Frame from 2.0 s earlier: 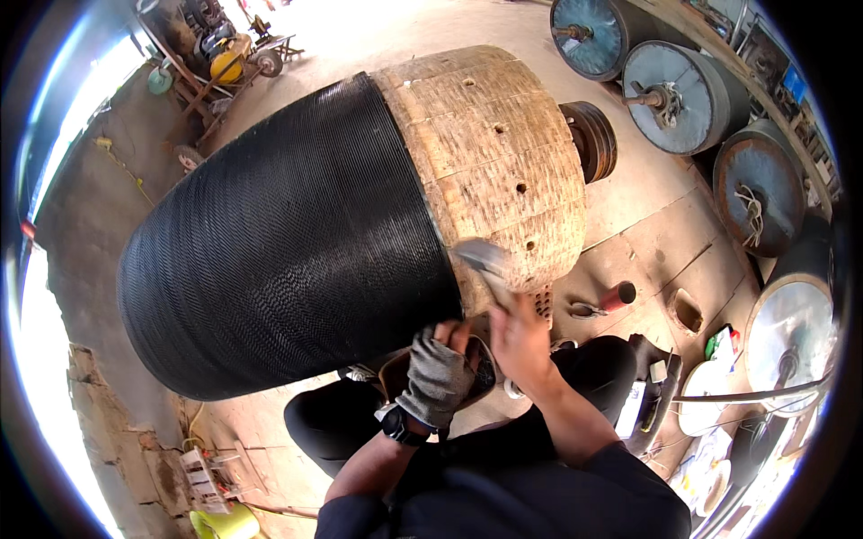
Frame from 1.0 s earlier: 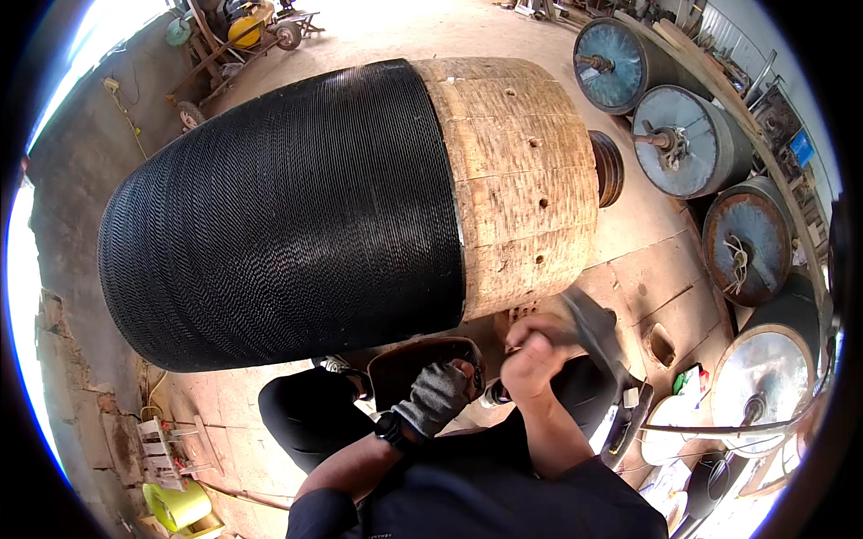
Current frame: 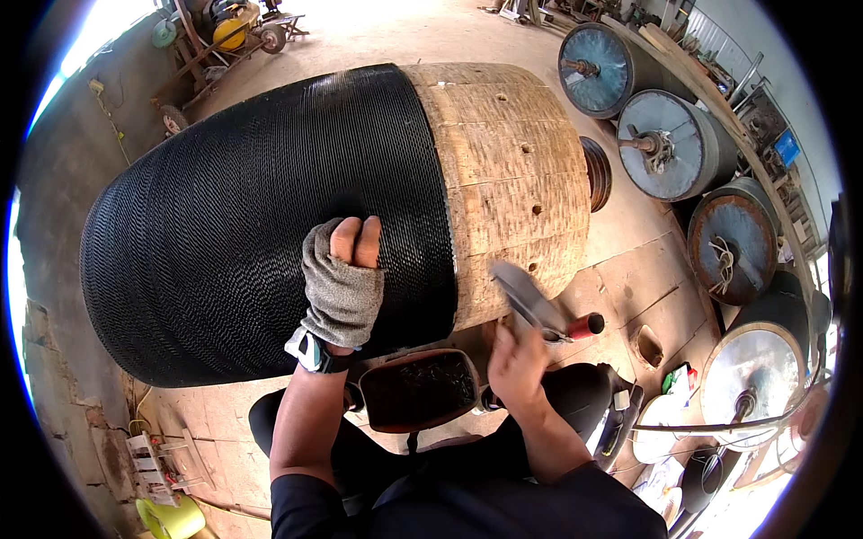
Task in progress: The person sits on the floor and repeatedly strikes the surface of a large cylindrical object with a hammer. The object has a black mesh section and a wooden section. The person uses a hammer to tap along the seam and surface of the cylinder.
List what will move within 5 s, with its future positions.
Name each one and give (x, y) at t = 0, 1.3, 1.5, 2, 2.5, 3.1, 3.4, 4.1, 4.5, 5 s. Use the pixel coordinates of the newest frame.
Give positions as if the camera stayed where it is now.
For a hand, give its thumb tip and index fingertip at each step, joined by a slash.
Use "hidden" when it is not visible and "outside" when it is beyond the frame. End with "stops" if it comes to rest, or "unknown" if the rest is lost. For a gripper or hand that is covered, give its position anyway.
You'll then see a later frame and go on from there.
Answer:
hammer: (526, 305) (491, 309) (486, 312) (528, 331) (499, 310) (483, 299) (485, 303) (497, 299) (490, 316) (495, 330)
large wooden cylinder with black mesh: (344, 220) (344, 227) (344, 227) (344, 227) (344, 227) (344, 227) (344, 227) (345, 230) (353, 236) (360, 249)
left hand: (364, 245)/(376, 218) (452, 304)/(455, 268) (452, 298)/(450, 261) (458, 360)/(449, 327) (439, 390)/(429, 391) (450, 374)/(443, 376) (386, 283)/(407, 250) (382, 261)/(393, 236) (362, 253)/(378, 222) (452, 329)/(458, 305)
right hand: (501, 327)/(508, 326) (491, 348)/(504, 344) (492, 348)/(504, 340) (507, 348)/(519, 336) (494, 345)/(504, 344) (488, 340)/(493, 333) (496, 343)/(506, 339) (495, 336)/(503, 334) (489, 349)/(502, 345) (497, 364)/(510, 366)

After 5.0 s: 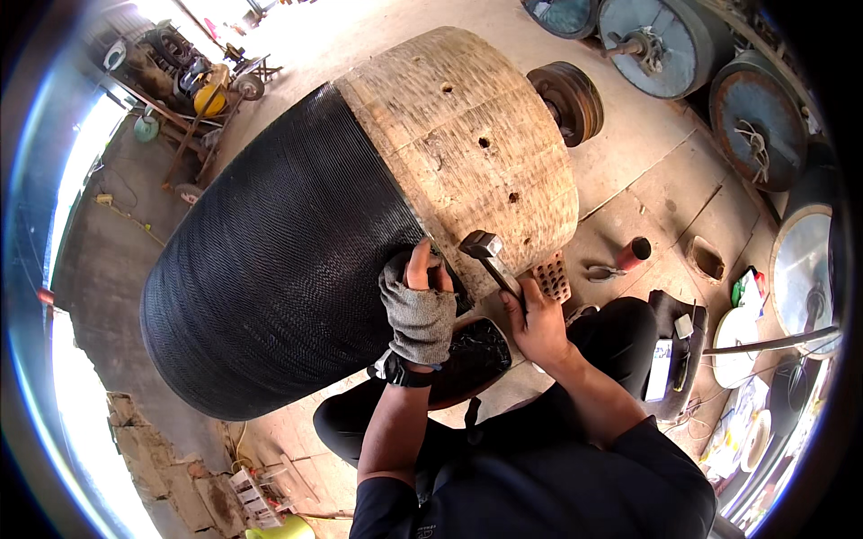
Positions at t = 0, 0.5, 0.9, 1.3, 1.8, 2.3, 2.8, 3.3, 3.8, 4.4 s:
hammer: (491, 259) (486, 270) (498, 264) (539, 289) (490, 269) (488, 269) (569, 299) (502, 262) (545, 283) (493, 262)
large wooden cylinder with black mesh: (363, 222) (363, 222) (363, 222) (363, 222) (363, 222) (363, 222) (362, 230) (363, 236) (364, 234) (374, 238)
left hand: (434, 268)/(422, 239) (451, 267)/(425, 229) (453, 288)/(413, 248) (501, 355)/(492, 352) (500, 354)/(496, 349) (494, 345)/(484, 346) (383, 253)/(377, 237) (379, 255)/(378, 225) (374, 245)/(368, 217) (360, 243)/(361, 215)
right hand: (504, 296)/(521, 296) (502, 305)/(512, 298) (509, 306)/(519, 295) (510, 308)/(518, 299) (503, 303)/(513, 299) (495, 299)/(510, 295) (526, 318)/(527, 305) (517, 296)/(523, 294) (513, 298)/(523, 284) (498, 303)/(496, 320)

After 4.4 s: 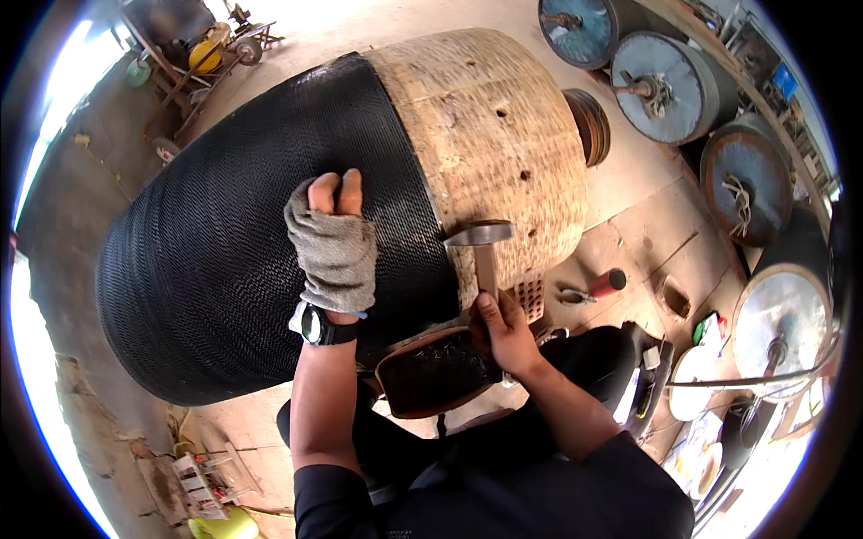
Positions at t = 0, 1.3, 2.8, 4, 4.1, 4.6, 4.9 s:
hammer: (483, 252) (503, 289) (503, 290) (502, 281) (502, 282) (510, 301) (511, 299)
large wooden cylinder with black mesh: (349, 213) (350, 230) (350, 230) (354, 237) (356, 238) (396, 258) (396, 258)
left hand: (344, 205)/(353, 172) (459, 282)/(443, 241) (494, 364)/(484, 366) (358, 265)/(367, 236) (356, 264)/(364, 234) (435, 293)/(440, 274) (459, 298)/(456, 272)
right hand: (483, 295)/(476, 315) (507, 326)/(519, 319) (514, 330)/(521, 322) (511, 320)/(520, 308) (512, 322)/(520, 311) (517, 336)/(525, 330) (522, 337)/(530, 331)

